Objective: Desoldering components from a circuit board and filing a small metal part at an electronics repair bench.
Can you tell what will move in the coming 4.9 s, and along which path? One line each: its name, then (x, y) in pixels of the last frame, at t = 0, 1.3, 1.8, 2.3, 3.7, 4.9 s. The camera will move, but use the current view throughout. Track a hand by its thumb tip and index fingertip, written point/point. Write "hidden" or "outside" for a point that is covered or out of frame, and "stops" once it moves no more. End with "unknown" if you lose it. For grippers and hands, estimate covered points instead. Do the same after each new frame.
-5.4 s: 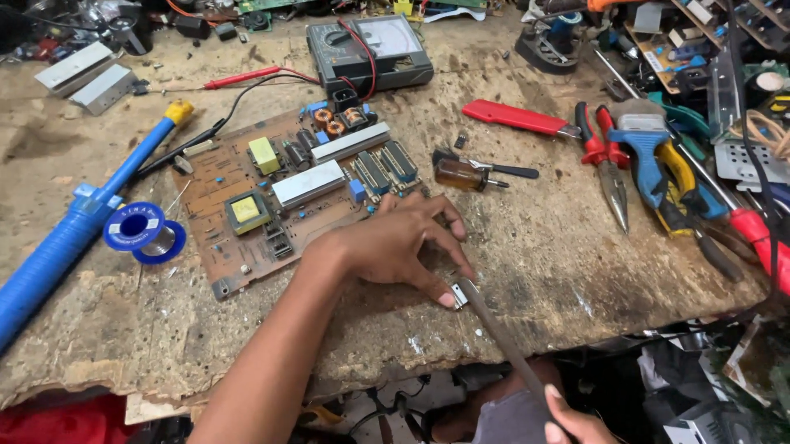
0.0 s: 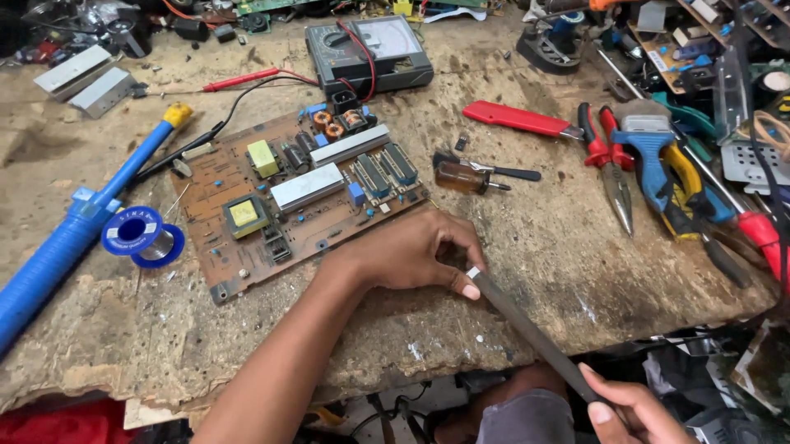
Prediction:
long dark metal file: (536, 338) (530, 324) (534, 328) (539, 332) (519, 315) hidden
right hand: (594, 406)/(579, 372) (592, 385)/(577, 357) (596, 389)/(580, 363) (596, 392)/(578, 364) (581, 376)/(565, 352) unknown

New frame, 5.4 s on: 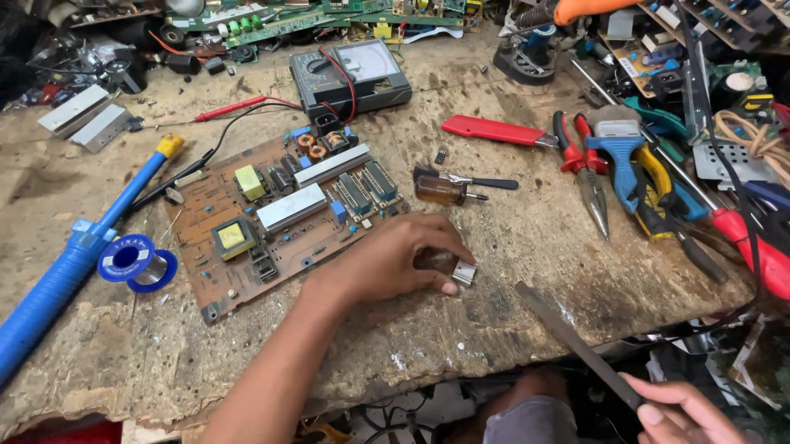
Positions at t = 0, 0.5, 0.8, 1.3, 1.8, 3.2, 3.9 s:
long dark metal file: hidden (557, 341) (544, 337) (522, 326) (504, 312) (509, 315) (519, 322)
left hand: (457, 292)/(474, 264) (467, 276)/(472, 273) (464, 305)/(478, 273) (468, 303)/(476, 281) (463, 304)/(472, 287) stops

